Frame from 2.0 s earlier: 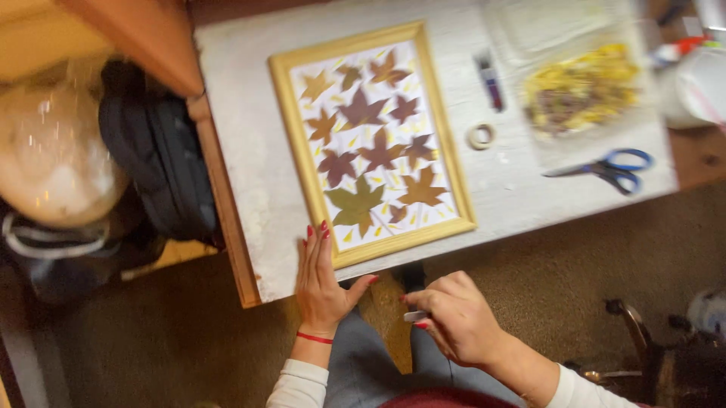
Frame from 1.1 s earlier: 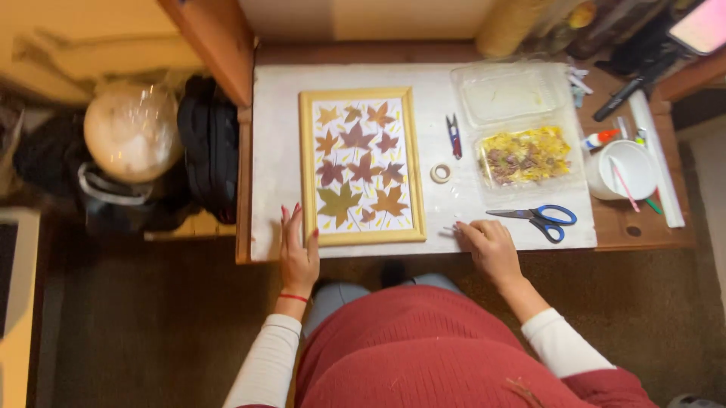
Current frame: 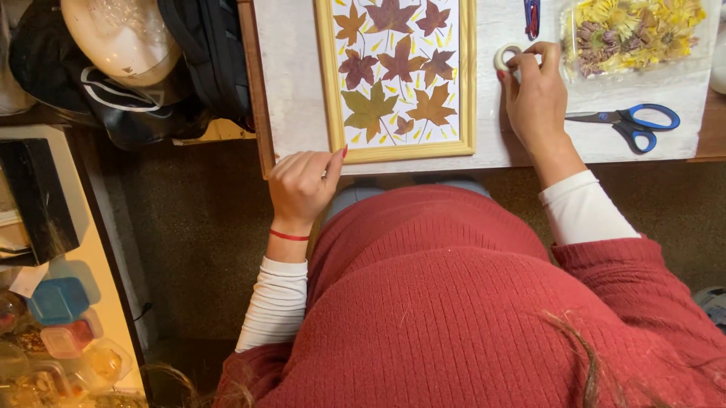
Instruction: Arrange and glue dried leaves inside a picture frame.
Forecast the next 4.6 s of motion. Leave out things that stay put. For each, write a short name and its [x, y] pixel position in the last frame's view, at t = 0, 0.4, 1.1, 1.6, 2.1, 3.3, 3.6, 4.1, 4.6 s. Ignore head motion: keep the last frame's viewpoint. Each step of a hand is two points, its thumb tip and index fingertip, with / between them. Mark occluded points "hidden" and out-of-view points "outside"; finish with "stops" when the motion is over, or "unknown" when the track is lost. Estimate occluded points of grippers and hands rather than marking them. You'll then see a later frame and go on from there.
small white tape roll: [508, 59] [440, 129] [419, 110] [421, 117] [428, 104] [406, 105] [421, 109] [415, 118] [410, 117]
left hand: [341, 150]/[331, 163] [399, 160]/[402, 139] [427, 179]/[418, 165] [427, 180]/[413, 161] [426, 178]/[421, 157] [427, 185]/[431, 157] [430, 187]/[437, 155] stops
right hand: [505, 74]/[515, 66] [463, 136]/[466, 122] [443, 161]/[438, 146] [436, 175]/[435, 158] [442, 175]/[451, 155] [444, 174]/[453, 161] [452, 170]/[485, 151] [451, 173]/[489, 165] [462, 168]/[485, 155]

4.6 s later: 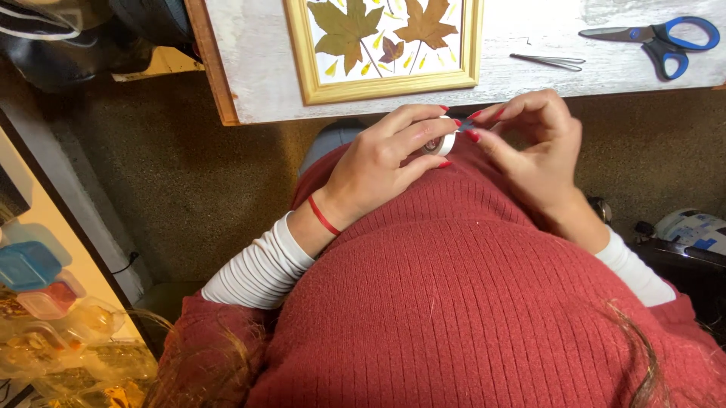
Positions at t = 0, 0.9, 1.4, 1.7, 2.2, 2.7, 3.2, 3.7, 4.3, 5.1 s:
small white tape roll: [440, 137] [431, 127] [430, 133] [429, 132] [430, 132] [432, 128] [432, 135] [435, 135] [435, 137] [454, 125]
blue and black scissors: [653, 37] [647, 32] [650, 26] [657, 29] [644, 35] [640, 46] [607, 135] [545, 156] [517, 141] [543, 133]
left hand: [444, 162]/[453, 127] [435, 148]/[445, 118] [438, 153]/[445, 110] [432, 150]/[442, 111] [435, 153]/[443, 114] [435, 152]/[446, 108] [431, 153]/[452, 114] [435, 156]/[453, 113] [436, 158]/[453, 116] [454, 146]/[471, 101]
right hand: [479, 132]/[509, 116] [694, 68]/[692, 35] [693, 58]/[694, 26] [676, 69]/[694, 30] [661, 71]/[679, 41] [658, 68]/[687, 44] [633, 154]/[631, 111] [564, 179]/[557, 141] [548, 164]/[534, 124] [571, 171]/[552, 118]

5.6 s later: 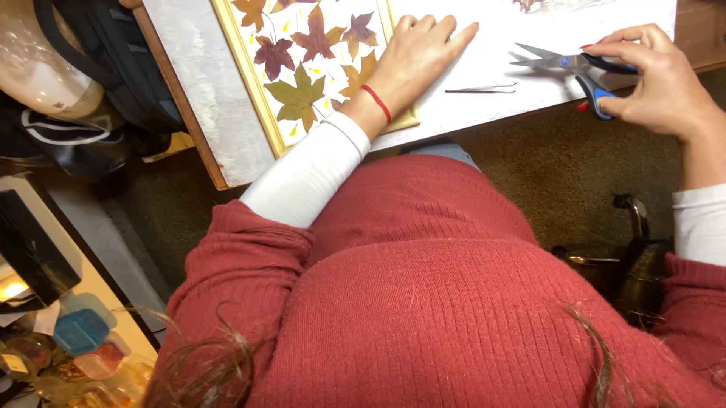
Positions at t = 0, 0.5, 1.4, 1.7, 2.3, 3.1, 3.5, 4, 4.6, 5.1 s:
small white tape roll: [409, 85] [436, 24] stops
blue and black scissors: [575, 66] [562, 55] [553, 32] stops
left hand: [446, 47]/[471, 23] [436, 42]/[448, 22] [406, 119]/[411, 97] [400, 129]/[404, 103] [395, 130]/[395, 104] [387, 130]/[390, 102] [389, 129]/[390, 102] [394, 136]/[395, 108] [392, 138]/[396, 112] [390, 131]/[391, 105]
right hand: [601, 101]/[587, 52] [597, 80]/[577, 45] [451, 123]/[443, 115] [443, 119]/[432, 115] [432, 123]/[420, 116] [427, 123]/[418, 124] [428, 122]/[425, 124] [430, 123]/[424, 125] stops

